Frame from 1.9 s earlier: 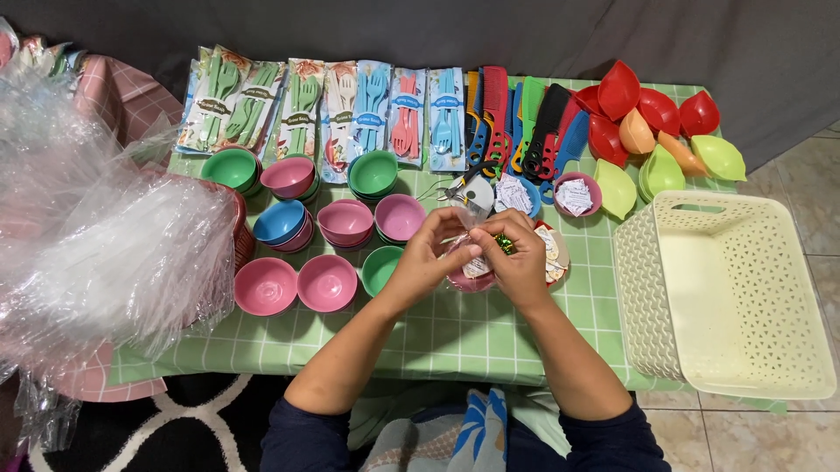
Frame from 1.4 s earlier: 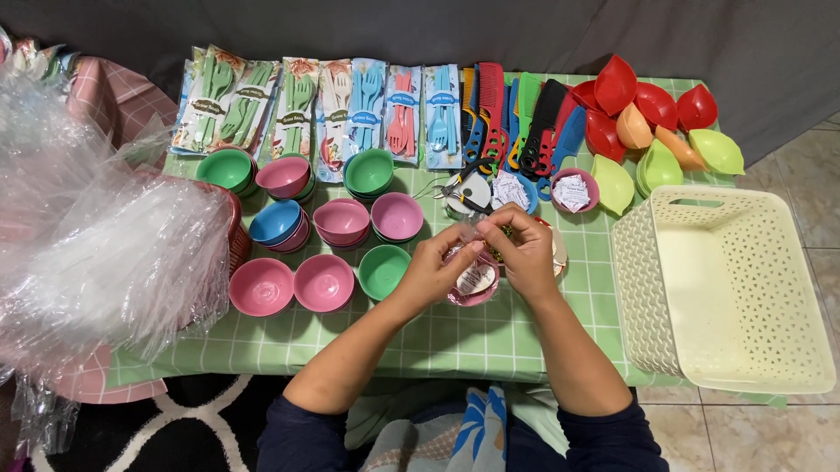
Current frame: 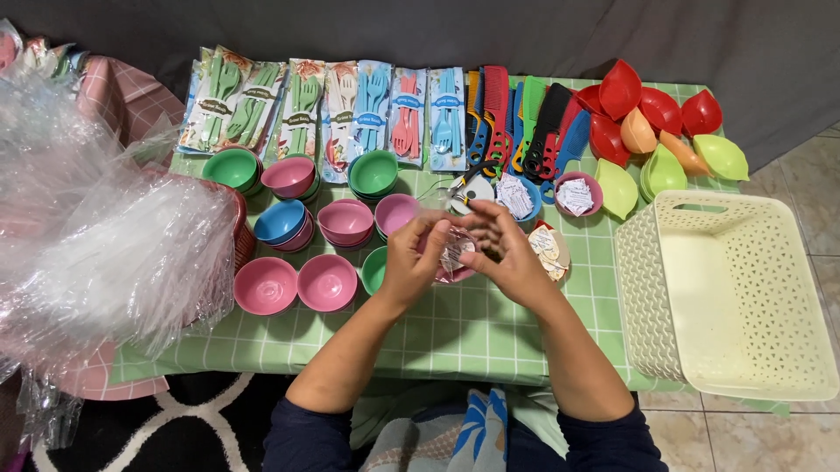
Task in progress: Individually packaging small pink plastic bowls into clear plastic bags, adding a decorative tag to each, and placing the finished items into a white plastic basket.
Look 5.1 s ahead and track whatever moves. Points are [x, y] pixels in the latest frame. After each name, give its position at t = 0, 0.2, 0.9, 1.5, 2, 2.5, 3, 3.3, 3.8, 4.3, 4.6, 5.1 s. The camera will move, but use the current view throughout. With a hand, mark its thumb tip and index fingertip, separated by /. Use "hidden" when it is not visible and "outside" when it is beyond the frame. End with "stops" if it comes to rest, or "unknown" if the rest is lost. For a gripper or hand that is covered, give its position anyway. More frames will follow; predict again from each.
bagged pink bowl with heart tag: [453, 254] [441, 255] [438, 256] [454, 248] [463, 258] [464, 269] [463, 269] [460, 264] [490, 241] [482, 238] [500, 248] [699, 240]
left hand: [449, 224]/[462, 226] [422, 212]/[448, 220] [415, 210]/[445, 223] [447, 226]/[437, 212] [460, 233]/[459, 225] [471, 244]/[476, 243] [471, 243]/[464, 245] [463, 234]/[463, 245] [495, 275]/[451, 215] [486, 261]/[451, 208] [499, 265]/[469, 214] [511, 271]/[497, 232]
right hand: [461, 254]/[472, 205] [448, 247]/[446, 259] [443, 244]/[439, 258] [493, 214]/[484, 206] [465, 229]/[467, 221] [464, 220]/[463, 214] [461, 218]/[460, 214] [474, 247]/[483, 218] [514, 222]/[515, 223] [507, 231]/[513, 226] [529, 238]/[537, 232] [738, 242]/[738, 233]

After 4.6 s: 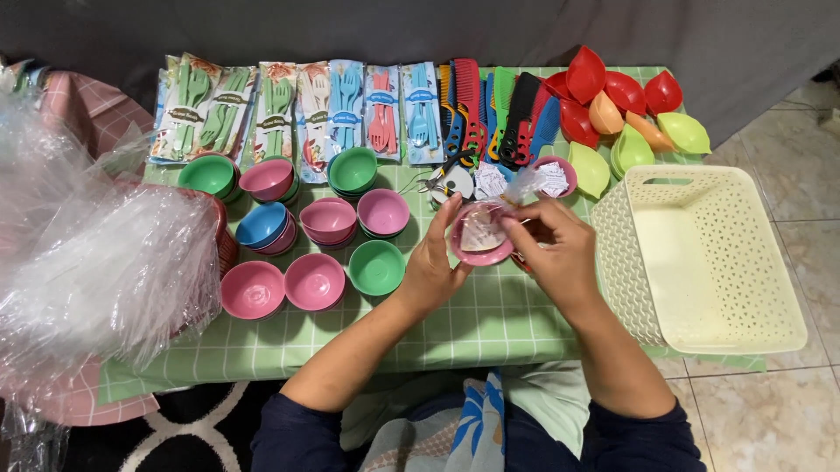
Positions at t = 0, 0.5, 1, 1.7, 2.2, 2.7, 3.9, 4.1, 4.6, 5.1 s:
bagged pink bowl with heart tag: [482, 232] [669, 212] [644, 205] stops
small pink plastic bowl: [382, 210] [382, 210] [382, 210] [382, 210] [382, 210] [382, 210] [382, 210] [382, 210] [384, 215] [409, 220]
clear plastic bag: hidden hidden hidden hidden hidden hidden [282, 333] [324, 328] [393, 355] [420, 301]
left hand: [482, 249]/[448, 201] [494, 254]/[477, 216] [485, 248]/[470, 214] [481, 256]/[467, 221] [340, 303]/[334, 298] [189, 324]/[173, 322] [249, 349]/[254, 371] [300, 345]/[298, 354] [376, 301]/[382, 303] [415, 267]/[415, 263]
right hand: [508, 219]/[515, 213] [704, 211]/[704, 203] [661, 205]/[669, 202] [742, 220]/[770, 207] [571, 263]/[572, 265] [555, 257]/[555, 259] [489, 222]/[493, 220] [420, 197]/[424, 194] [392, 198]/[396, 195] [429, 208]/[434, 206]

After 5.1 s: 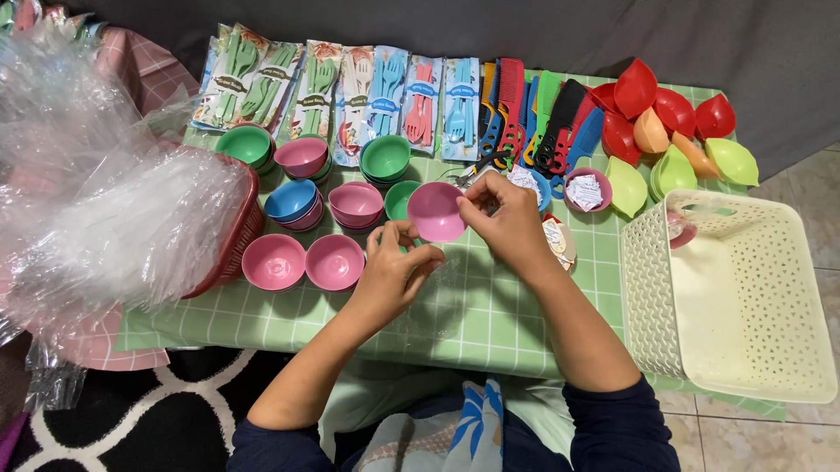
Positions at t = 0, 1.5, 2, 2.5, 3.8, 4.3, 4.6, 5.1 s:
small pink plastic bowl: [437, 212] [488, 249] [493, 244] [491, 253] [486, 250] [487, 247] [484, 243] [486, 255]
clear plastic bag: [437, 295] [475, 308] [471, 299] [474, 295] [477, 287] [479, 286] [479, 283] [473, 291]
white rectangular paper tag: hidden hidden hidden hidden [499, 210] [482, 240] [477, 244] [481, 257]
left hand: [437, 261]/[437, 257] [481, 252]/[482, 258] [466, 209]/[504, 232] [492, 219]/[505, 239] [468, 223]/[492, 232] [464, 226]/[488, 228] [459, 218]/[489, 222] [471, 221]/[497, 224]
right hand: [459, 203]/[465, 202] [493, 220]/[487, 215] [502, 216]/[495, 212] [507, 212]/[502, 209] [514, 207]/[512, 200] [496, 228]/[489, 225] [498, 219]/[487, 208] [493, 238]/[486, 226]

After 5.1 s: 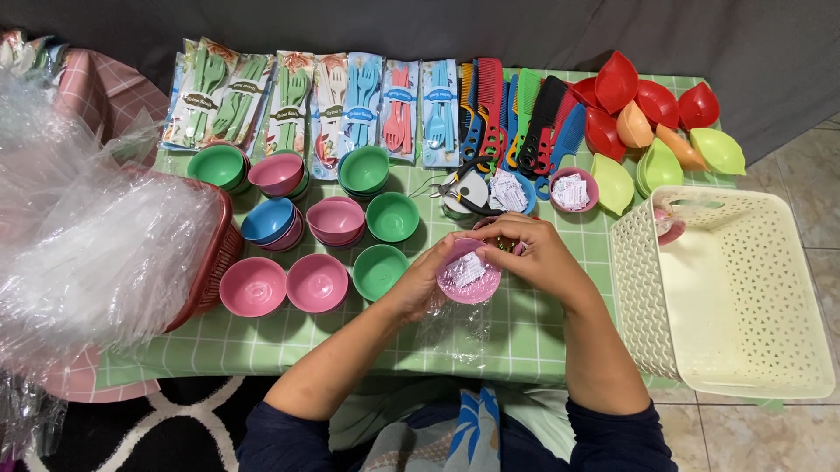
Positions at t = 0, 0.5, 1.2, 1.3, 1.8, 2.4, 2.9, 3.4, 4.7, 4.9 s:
small pink plastic bowl: [469, 271] [481, 266] [457, 279] [457, 280] [453, 298] [469, 292] [463, 298] [465, 269] [465, 272] [465, 277]
clear plastic bag: [459, 305] [475, 308] [456, 307] [456, 297] [449, 303] [467, 292] [463, 298] [468, 255] stops
white rectangular paper tag: [466, 270] [477, 264] [459, 273] [457, 273] [449, 294] [469, 292] [465, 300] [463, 264] [457, 273] [458, 278]
left hand: [454, 233]/[482, 233] [448, 244]/[448, 247] [429, 232]/[435, 240] [432, 235]/[437, 247] [433, 236]/[441, 243] [468, 269]/[477, 235] [465, 255]/[477, 263] [445, 235]/[463, 222] [439, 231]/[463, 229] [433, 232]/[464, 240]
right hand: [475, 251]/[468, 239] [485, 240]/[480, 230] [488, 255]/[476, 256] [493, 255]/[476, 261] [463, 279]/[460, 272] [485, 265]/[486, 249] [478, 264]/[482, 254] [488, 224]/[485, 223] [491, 222]/[482, 237] [500, 225]/[492, 237]

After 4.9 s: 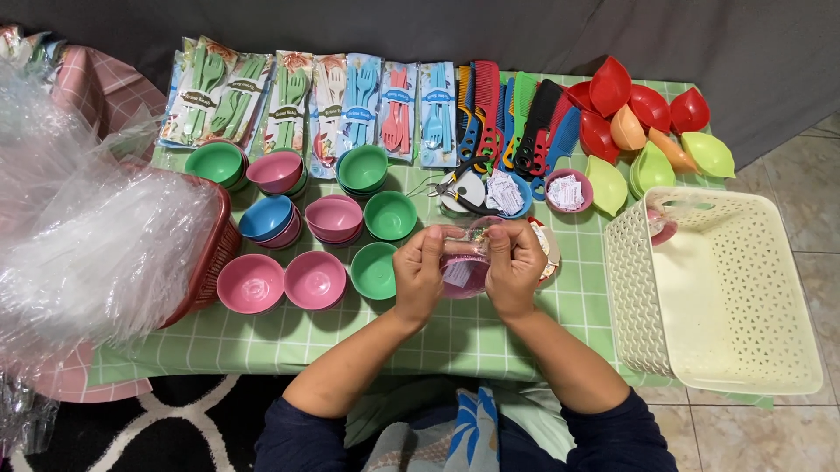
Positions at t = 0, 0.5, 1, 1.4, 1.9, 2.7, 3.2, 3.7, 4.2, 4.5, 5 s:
small pink plastic bowl: [463, 273] [463, 283] [466, 289] [461, 283] [456, 287] [461, 286] [449, 260] [449, 267] [445, 272] [448, 270] [457, 275]
clear plastic bag: [466, 256] [475, 261] [477, 272] [474, 268] [469, 274] [472, 270] [461, 257] [456, 257] [457, 257] [453, 257] [455, 264]
white rectangular paper tag: [457, 274] [456, 280] [456, 289] [456, 279] [452, 284] [456, 283] [436, 255] [435, 261] [443, 265] [447, 267] [454, 271]
left hand: [432, 228]/[462, 237] [466, 241]/[477, 245] [471, 249]/[487, 251] [470, 246]/[472, 250] [467, 247]/[468, 250] [472, 252]/[470, 251] [453, 241]/[451, 238] [447, 236]/[450, 232] [444, 236]/[450, 228] [445, 243]/[451, 230] [447, 244]/[448, 241]
right hand: [498, 222]/[490, 234] [490, 240]/[504, 191] [497, 235]/[477, 239] [487, 231]/[475, 243] [478, 249]/[467, 248] [479, 234]/[476, 237] [462, 257]/[454, 200] [463, 239]/[449, 234] [465, 236]/[457, 226] [464, 238]/[455, 224] [462, 247]/[461, 198]

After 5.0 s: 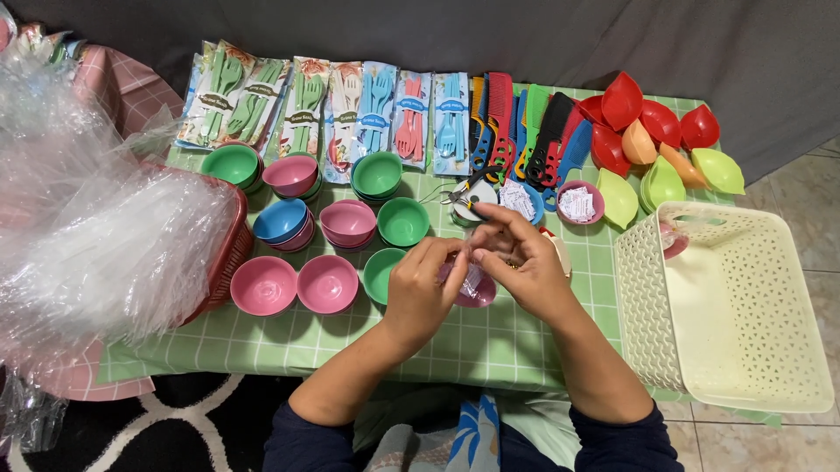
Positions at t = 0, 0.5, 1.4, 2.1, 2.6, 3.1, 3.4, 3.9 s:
small pink plastic bowl: [472, 283] [460, 278] [463, 276] stops
clear plastic bag: [471, 273] [459, 267] [463, 267] [459, 266] [463, 263] [457, 261] [458, 260] [465, 261]
left hand: [463, 252]/[464, 249] [451, 245]/[451, 246] [461, 250]/[458, 245] [454, 239]/[457, 249] [471, 253]/[466, 246] [451, 239]/[450, 243] [449, 237]/[453, 247] [464, 249]/[463, 244]
right hand: [478, 256]/[478, 207] [458, 250]/[459, 246] [474, 242]/[466, 236] [465, 248]/[462, 241] [477, 240]/[472, 234] [460, 247]/[465, 245] [455, 251]/[458, 248] [472, 242]/[469, 235]

